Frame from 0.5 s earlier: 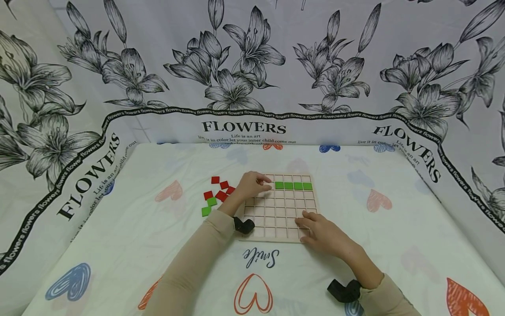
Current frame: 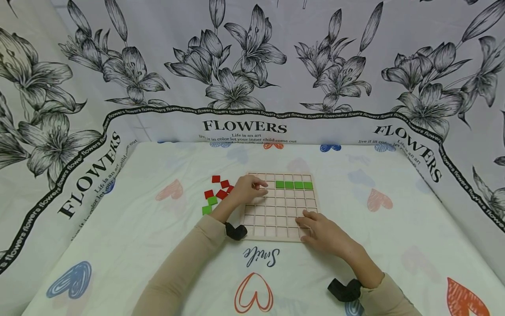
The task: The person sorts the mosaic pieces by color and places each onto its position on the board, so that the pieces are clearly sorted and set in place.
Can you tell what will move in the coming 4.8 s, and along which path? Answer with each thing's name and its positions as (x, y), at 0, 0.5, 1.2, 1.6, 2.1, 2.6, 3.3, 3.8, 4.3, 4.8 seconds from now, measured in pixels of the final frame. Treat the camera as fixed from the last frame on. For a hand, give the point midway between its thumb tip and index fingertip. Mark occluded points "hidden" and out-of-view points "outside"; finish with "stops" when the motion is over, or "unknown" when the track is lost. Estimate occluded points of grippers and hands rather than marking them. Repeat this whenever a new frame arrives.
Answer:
left hand: (262, 191) (257, 195) (243, 200) (235, 203) (225, 205) (214, 208) (201, 212) stops

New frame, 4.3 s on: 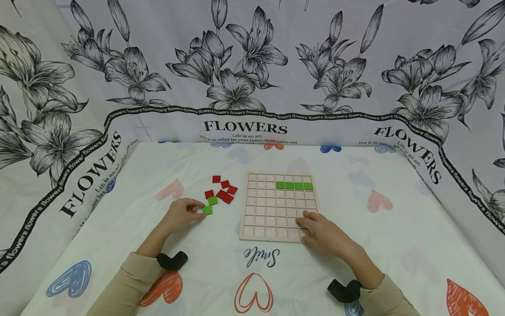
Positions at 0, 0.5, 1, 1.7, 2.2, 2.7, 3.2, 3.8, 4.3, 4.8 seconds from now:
green square mosaic tile: (208, 210) (207, 209) (209, 207) (218, 200) (226, 197) (233, 192) (238, 191) (246, 188) (250, 188) (255, 186)
left hand: (198, 213) (198, 212) (200, 209) (209, 203) (217, 199) (225, 194) (230, 192) (238, 190) (243, 189) (247, 188)

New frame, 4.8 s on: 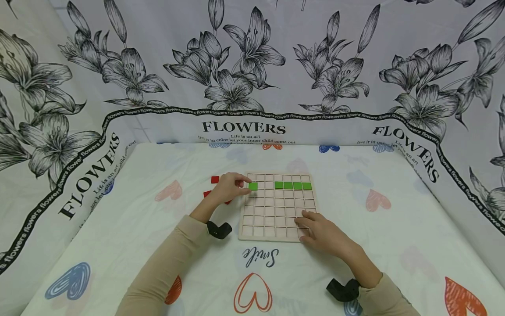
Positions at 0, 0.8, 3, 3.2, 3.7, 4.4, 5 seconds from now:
green square mosaic tile: (253, 186) (258, 185) (270, 185) stops
left hand: (246, 188) (251, 185) (262, 185) stops

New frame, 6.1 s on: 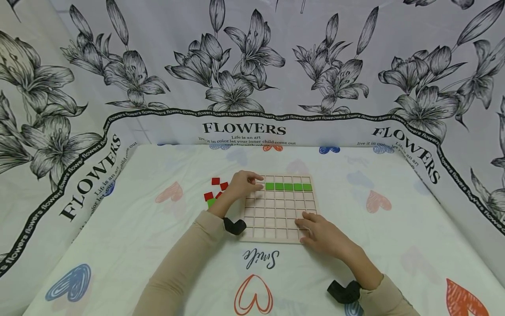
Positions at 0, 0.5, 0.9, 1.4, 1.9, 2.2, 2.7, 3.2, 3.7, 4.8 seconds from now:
left hand: (257, 184) (253, 187) (249, 189) (243, 193) (235, 198) (230, 198) (220, 200) (210, 201) (204, 205) (201, 205)

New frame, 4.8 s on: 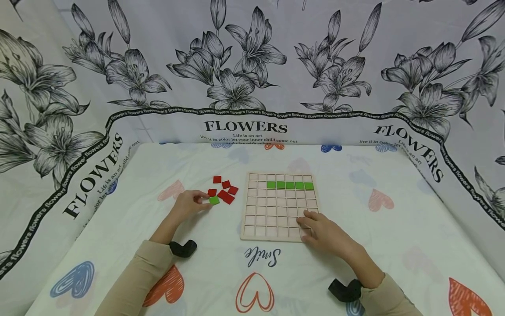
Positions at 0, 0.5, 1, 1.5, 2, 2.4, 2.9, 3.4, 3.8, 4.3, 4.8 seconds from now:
green square mosaic tile: (214, 200) (214, 200) (214, 200) (214, 199) (222, 194) (227, 191) (231, 190) (236, 188) (239, 188) (245, 187) (251, 184)
left hand: (203, 203) (204, 204) (204, 203) (205, 200) (212, 196) (217, 194) (222, 193) (226, 191) (230, 190) (237, 189) (242, 186)

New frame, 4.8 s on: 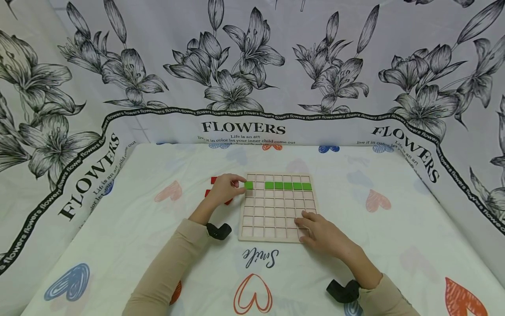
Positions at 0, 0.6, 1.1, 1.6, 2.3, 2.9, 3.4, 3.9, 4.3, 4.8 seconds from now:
green square mosaic tile: (249, 185) (253, 183) (256, 184) (258, 185) stops
left hand: (240, 187) (246, 185) (248, 184) (251, 185) (252, 185) (253, 185) (253, 185) (252, 185) (248, 184) (241, 183)

